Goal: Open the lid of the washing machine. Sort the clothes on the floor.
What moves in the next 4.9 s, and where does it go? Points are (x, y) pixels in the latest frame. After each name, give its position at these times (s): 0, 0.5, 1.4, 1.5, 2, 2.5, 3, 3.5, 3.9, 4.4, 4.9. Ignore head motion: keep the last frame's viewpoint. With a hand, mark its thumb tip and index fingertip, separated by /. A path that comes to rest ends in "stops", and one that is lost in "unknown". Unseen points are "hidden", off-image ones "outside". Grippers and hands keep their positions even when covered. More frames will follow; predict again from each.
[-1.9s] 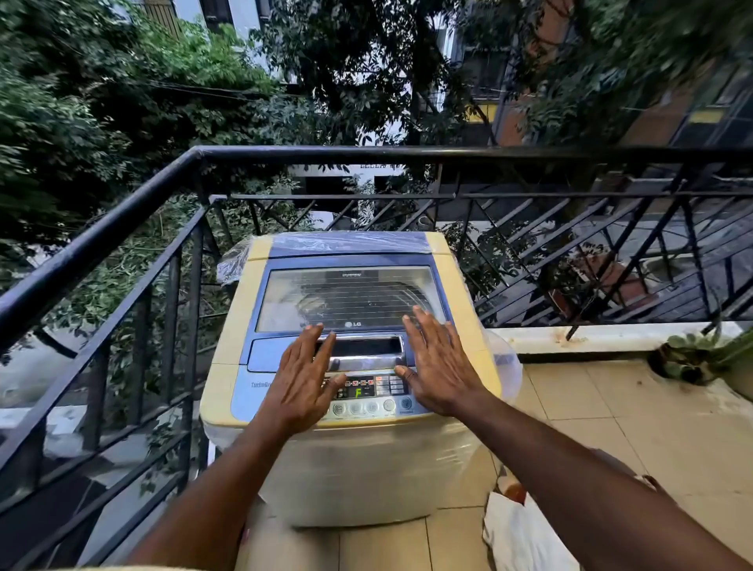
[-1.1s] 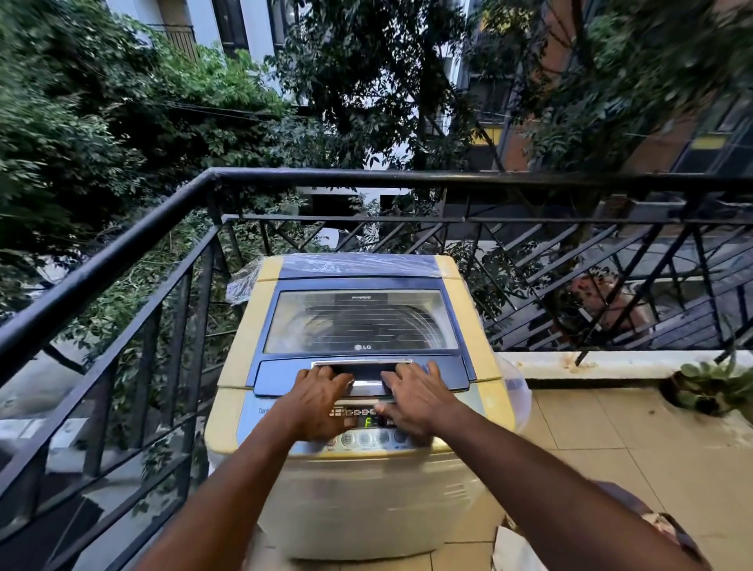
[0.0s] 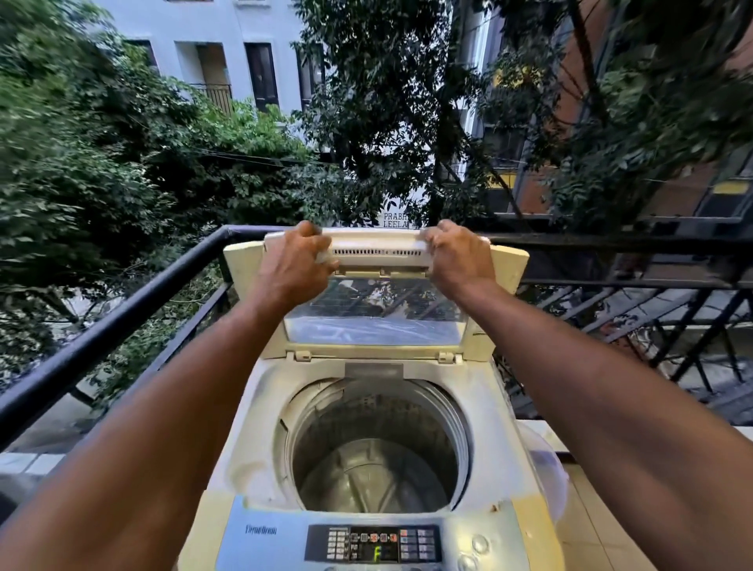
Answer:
left hand: (339, 262)/(327, 241) (326, 290)/(314, 239) (460, 301)/(458, 242) (511, 319)/(513, 260) outside outside outside outside outside outside outside
right hand: (428, 248)/(425, 234) (418, 300)/(425, 229) (583, 343)/(610, 261) (640, 373)/(678, 288) outside outside outside outside outside outside outside

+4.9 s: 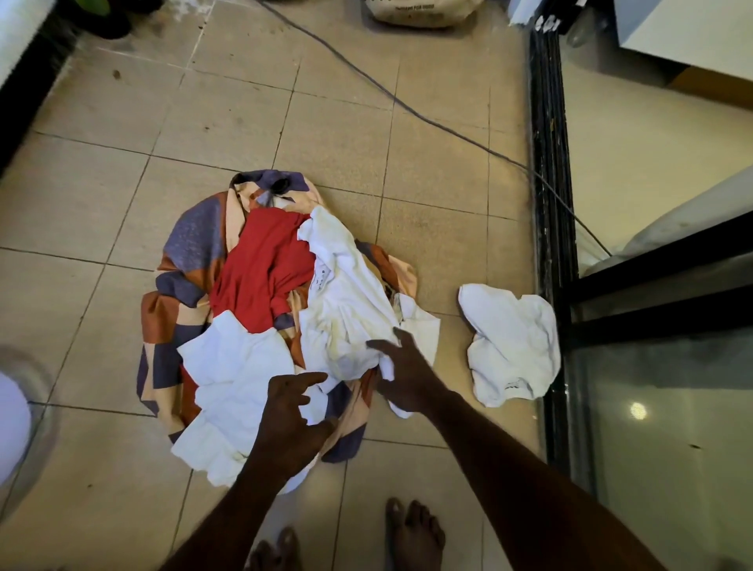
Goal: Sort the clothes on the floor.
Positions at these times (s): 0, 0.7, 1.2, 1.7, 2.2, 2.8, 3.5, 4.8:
large white garment: (353, 308) (298, 302) (363, 311) (538, 312) (505, 331) stops
white cloth: (238, 394) (238, 394) (238, 394) (238, 394) (238, 394) (219, 394) (498, 303) (453, 345)
left hand: (335, 424)/(326, 376) (313, 375)/(304, 364) (357, 337)/(378, 331) (297, 401)/(292, 388) (283, 419)/(260, 390) (239, 399)/(243, 381) (258, 358)/(260, 341) (225, 349)/(215, 329)
right hand: (375, 380)/(374, 340) (281, 381)/(255, 360) (397, 309)/(392, 285) (562, 314)/(552, 307) (310, 428)/(304, 398) (258, 420)/(243, 398) (523, 312)/(510, 305) (234, 305)/(258, 274)

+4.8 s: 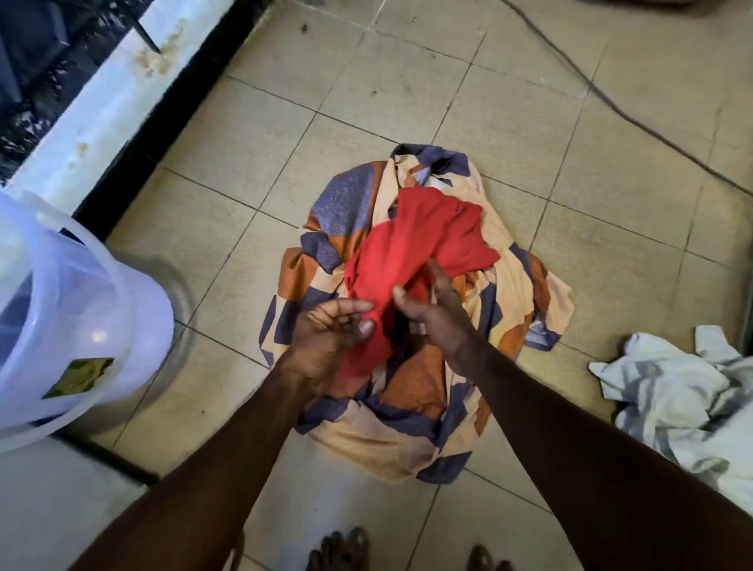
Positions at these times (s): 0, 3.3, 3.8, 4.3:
orange, purple and beige patterned cloth: (412, 377) hidden hidden (234, 195)

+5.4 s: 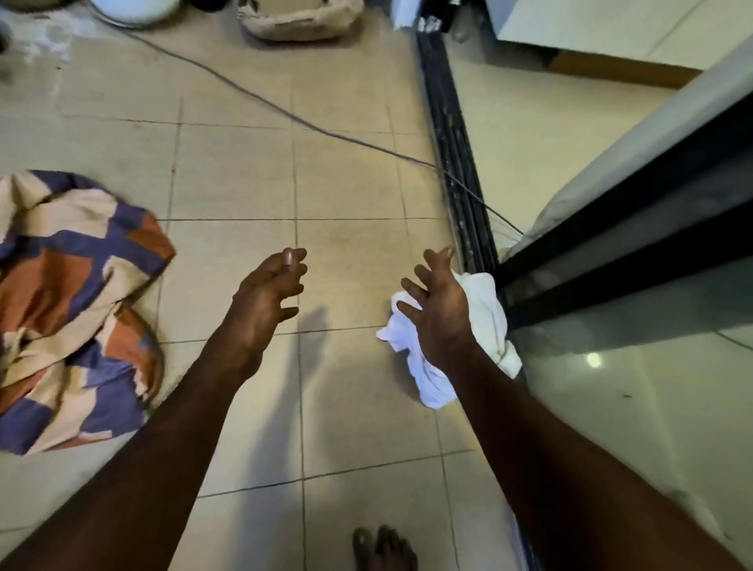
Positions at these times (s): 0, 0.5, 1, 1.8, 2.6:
large white garment: (494, 347) (494, 347) (494, 347) (436, 323) (395, 310)
white cloth: (453, 330) (453, 330) (444, 326) (342, 320) (322, 314)
left hand: (299, 246)/(308, 249) (420, 317)/(427, 319) (397, 359)/(398, 361) (346, 368)/(328, 339) (309, 306)/(313, 289)
right hand: (441, 250)/(420, 254) (475, 373)/(496, 357) (429, 380)/(438, 351) (425, 353)/(444, 343) (417, 304)/(450, 275)

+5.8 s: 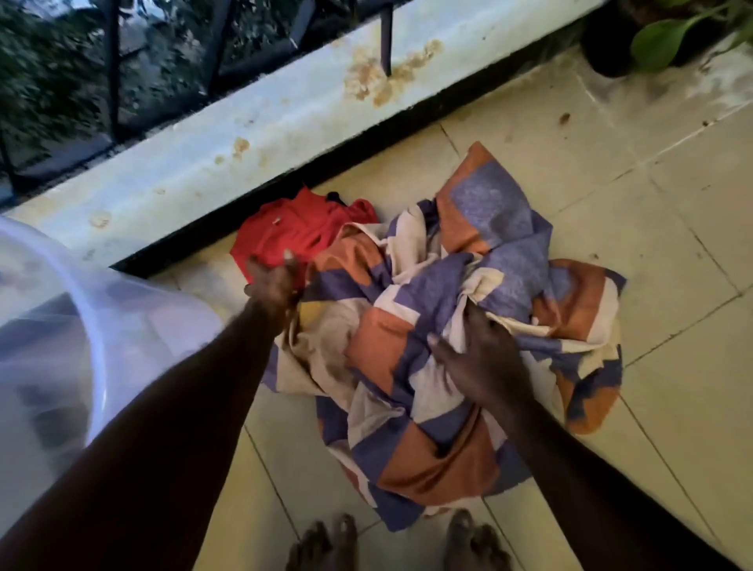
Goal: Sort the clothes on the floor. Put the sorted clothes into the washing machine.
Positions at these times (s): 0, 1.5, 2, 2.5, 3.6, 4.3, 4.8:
red garment: (296, 231) (412, 284) (475, 282) hidden hidden hidden hidden
orange, purple and beige patterned cloth: (441, 341) (463, 373) (512, 474) hidden hidden hidden hidden
left hand: (294, 250)/(268, 252) (385, 307)/(321, 255) unknown
right hand: (436, 333)/(466, 303) (512, 374)/(553, 352) unknown

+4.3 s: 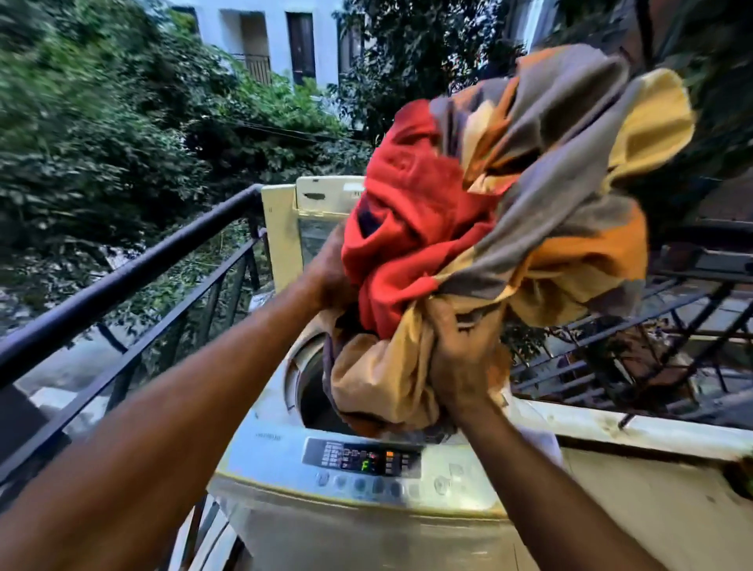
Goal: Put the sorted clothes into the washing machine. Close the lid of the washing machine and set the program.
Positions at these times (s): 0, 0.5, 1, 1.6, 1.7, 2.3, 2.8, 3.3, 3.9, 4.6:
washing machine lid: (308, 226) (308, 226) (308, 226) (308, 226) (308, 226) (308, 226) (308, 226) (381, 252) (371, 288) (369, 350)
red garment: (406, 218) (360, 367) (365, 418) (365, 407) (359, 402) (358, 413) stops
orange, purple and beige patterned cloth: (529, 230) (417, 318) (405, 372) (382, 446) (384, 437) (397, 394) (397, 394) (397, 394) (397, 394) hidden
left hand: (380, 286)/(374, 259) (360, 372)/(349, 343) (349, 413)/(352, 389) (361, 396)/(366, 382) (363, 383)/(371, 365) (373, 206)/(364, 160) (379, 204)/(373, 173) (373, 211)/(371, 186) (351, 290)/(356, 260) (352, 411)/(356, 381)
right hand: (420, 307)/(472, 275) (377, 404)/(382, 385) (390, 422)/(391, 424) (388, 410)/(392, 394) (386, 392)/(391, 367) (392, 220)/(405, 174) (403, 202)/(416, 171) (411, 215)/(417, 188) (410, 297)/(411, 259) (391, 416)/(389, 382)

